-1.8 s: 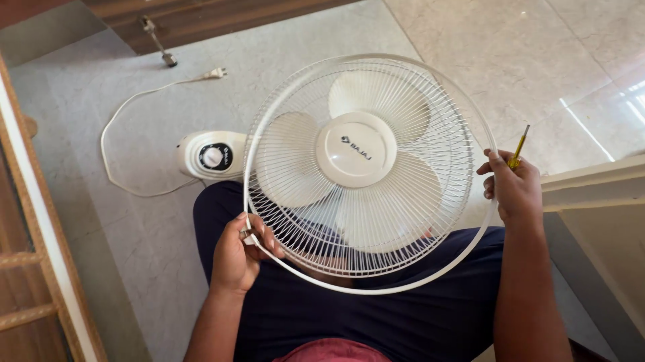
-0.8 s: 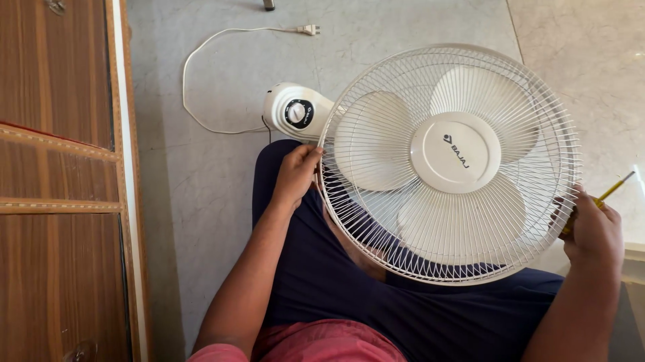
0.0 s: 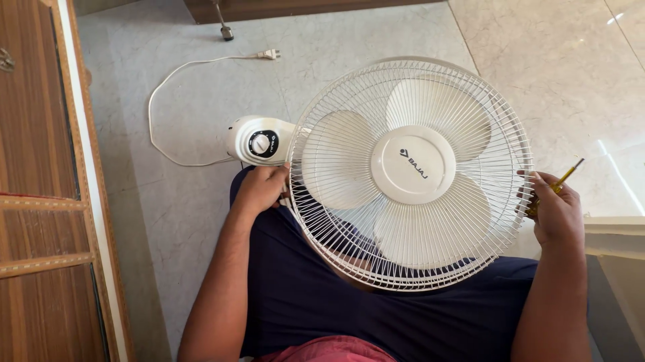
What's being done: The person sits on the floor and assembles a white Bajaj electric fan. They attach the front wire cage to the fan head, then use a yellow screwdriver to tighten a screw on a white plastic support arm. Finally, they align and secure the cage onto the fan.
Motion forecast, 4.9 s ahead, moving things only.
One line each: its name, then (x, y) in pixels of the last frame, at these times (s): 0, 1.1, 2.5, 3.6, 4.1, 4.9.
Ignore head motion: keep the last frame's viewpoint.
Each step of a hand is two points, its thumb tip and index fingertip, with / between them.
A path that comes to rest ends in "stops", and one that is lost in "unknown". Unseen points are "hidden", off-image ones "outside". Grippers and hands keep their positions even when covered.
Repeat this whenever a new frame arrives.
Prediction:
white plastic rim ring: (287, 197) (288, 192) (285, 219) (352, 222) (361, 225) (363, 220)
yellow screwdriver: (559, 183) (538, 174) hidden (394, 253) (393, 267) (395, 292)
left hand: (286, 164)/(288, 181) (280, 169)/(286, 161) (273, 202)/(289, 191) (346, 226)/(360, 199) (355, 242)/(371, 217) (375, 250)/(394, 231)
right hand: (534, 176)/(524, 173) (516, 183)/(513, 182) (538, 232)/(545, 229) (368, 251)/(376, 253) (371, 257)/(389, 257) (383, 257)/(395, 249)

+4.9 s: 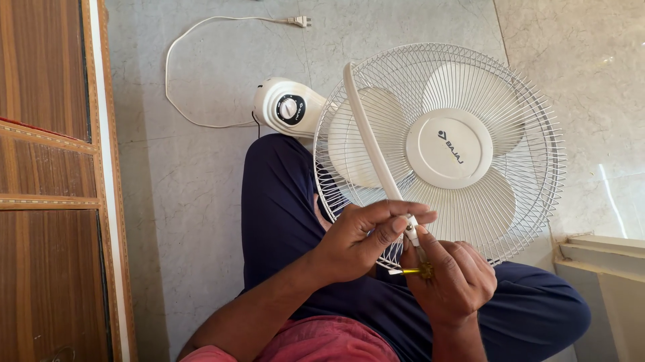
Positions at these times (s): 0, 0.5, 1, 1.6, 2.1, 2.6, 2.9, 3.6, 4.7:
white plastic rim ring: (395, 195) (400, 212) (402, 219) (394, 210) (388, 201) (388, 202) (389, 202) (392, 210) (391, 208)
yellow screwdriver: (415, 270) (412, 272) (409, 274) (430, 244) (421, 251) stops
left hand: (405, 225)/(427, 210) (405, 230)/(420, 196) (401, 228)/(400, 217) (388, 212)/(397, 202) (373, 193)/(383, 184) (373, 193)/(383, 185) (376, 194)/(386, 185) (382, 213)/(389, 199) (373, 204)/(389, 197)
right hand: (407, 235)/(423, 228) (405, 237)/(419, 230) (404, 238)/(418, 231) (405, 245)/(432, 219) (423, 262)/(434, 247) stops

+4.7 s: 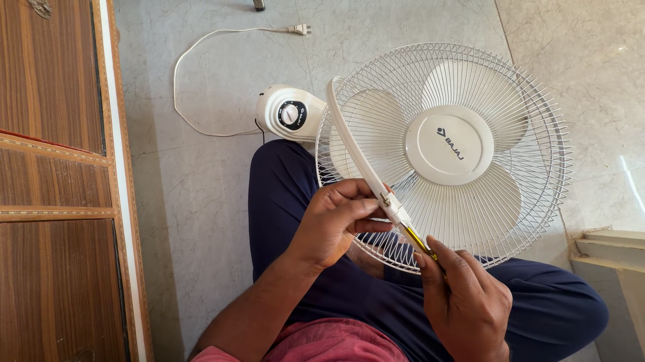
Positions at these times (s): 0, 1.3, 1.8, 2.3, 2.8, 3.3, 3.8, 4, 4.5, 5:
white plastic rim ring: (390, 204) (390, 204) (370, 205) (312, 193) (278, 174) (282, 167) (278, 174) (280, 174) (300, 184) (302, 188)
yellow screwdriver: (421, 246) (419, 246) (424, 271) (522, 261) (522, 261) (522, 261) hidden hidden hidden hidden
left hand: (372, 201)/(388, 193) (378, 198)/(389, 194) (362, 187)/(369, 187) (316, 165)/(324, 174) (289, 153)/(288, 143) (290, 148)/(292, 134) (290, 150)/(294, 138) (291, 150)/(295, 137) (308, 152)/(313, 154) (303, 154)/(314, 164)
right hand: (422, 253)/(433, 236) (419, 256)/(431, 239) (432, 279)/(447, 262) (535, 269)/(532, 267) (574, 271)/(571, 274) (538, 168)/(532, 171) (454, 189)/(444, 187) (449, 188)/(442, 184) (506, 179)/(499, 169) (548, 169)/(526, 171)

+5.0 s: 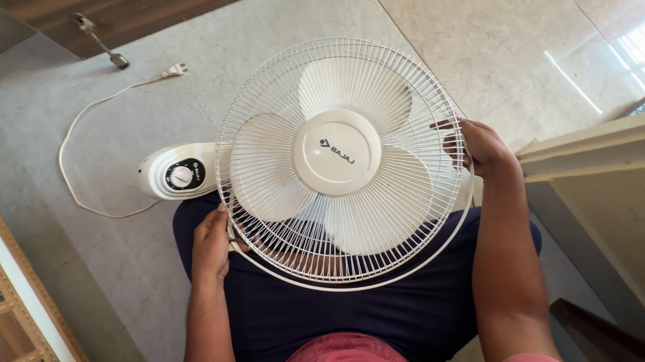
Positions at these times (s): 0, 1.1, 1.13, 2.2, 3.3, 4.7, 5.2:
white plastic rim ring: (233, 241) (236, 229) (235, 230) (234, 239) (241, 229) (234, 197) (227, 199)
white front wire cage with Bajaj logo: (337, 153) (337, 160) (338, 160) (336, 160) (343, 173) (351, 172) (345, 169)
left hand: (222, 207)/(239, 208) (217, 190)/(219, 180) (217, 189)/(219, 179) (214, 197)/(220, 185) (222, 190)/(228, 181) (284, 48)/(285, 57) (281, 52)/(278, 64)
right hand: (448, 121)/(434, 128) (452, 102)/(441, 114) (452, 102)/(441, 114) (457, 106)/(446, 114) (455, 102)/(450, 129) (446, 91)/(442, 112) (434, 85)/(433, 91)

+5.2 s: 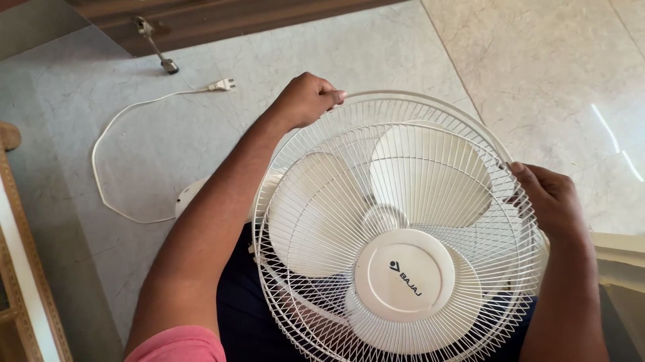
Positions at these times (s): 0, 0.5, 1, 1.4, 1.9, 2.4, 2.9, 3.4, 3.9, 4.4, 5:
white plastic rim ring: (256, 251) (247, 260) (252, 265) (254, 256) (253, 260) (250, 261) (242, 269) (259, 271) (274, 277) (265, 268) (277, 270)
white front wire cage with Bajaj logo: (404, 274) (403, 274) (397, 279) (391, 276) (389, 274) (390, 271) (389, 269) (411, 264) (390, 276) (377, 276) (374, 273)
left hand: (344, 96)/(336, 104) (340, 98)/(326, 111) (340, 102)/(328, 113) (340, 105)/(323, 112) (336, 105)/(330, 108) (337, 105)/(329, 107) (340, 100)/(332, 99) (338, 98)/(322, 97) (346, 114)/(332, 114) (350, 111)/(342, 111) (357, 111)/(349, 114)
right hand: (517, 167)/(510, 168) (511, 167)/(505, 171) (515, 162)/(508, 163) (515, 168)/(507, 170) (518, 178)/(512, 164) (505, 264)/(560, 200) (552, 221)/(518, 216) (530, 234)/(521, 232) (547, 241)/(537, 231) (522, 240)/(532, 224) (537, 246)/(543, 232)

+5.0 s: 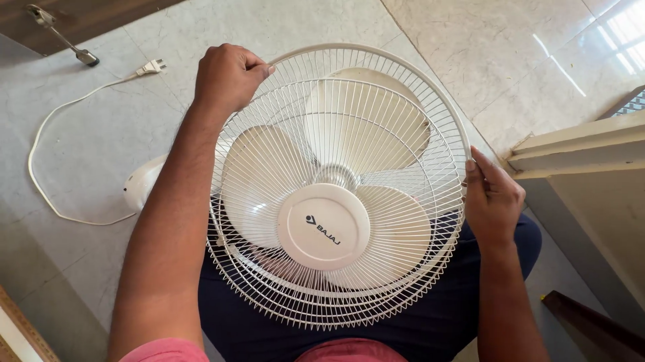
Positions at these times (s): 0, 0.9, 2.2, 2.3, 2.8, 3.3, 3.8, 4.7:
white plastic rim ring: (224, 245) (219, 253) (230, 250) (233, 254) (232, 264) (231, 254) stops
white front wire cage with Bajaj logo: (322, 226) (323, 231) (317, 209) (319, 208) (338, 194) (352, 185) (357, 177) (357, 175)
right hand: (467, 164)/(471, 149) (427, 313)/(457, 204) (415, 268)/(457, 217) (416, 252)/(457, 216) (466, 217)/(479, 204) (483, 193)/(494, 188) (486, 175)/(486, 170) (375, 313)/(366, 289)

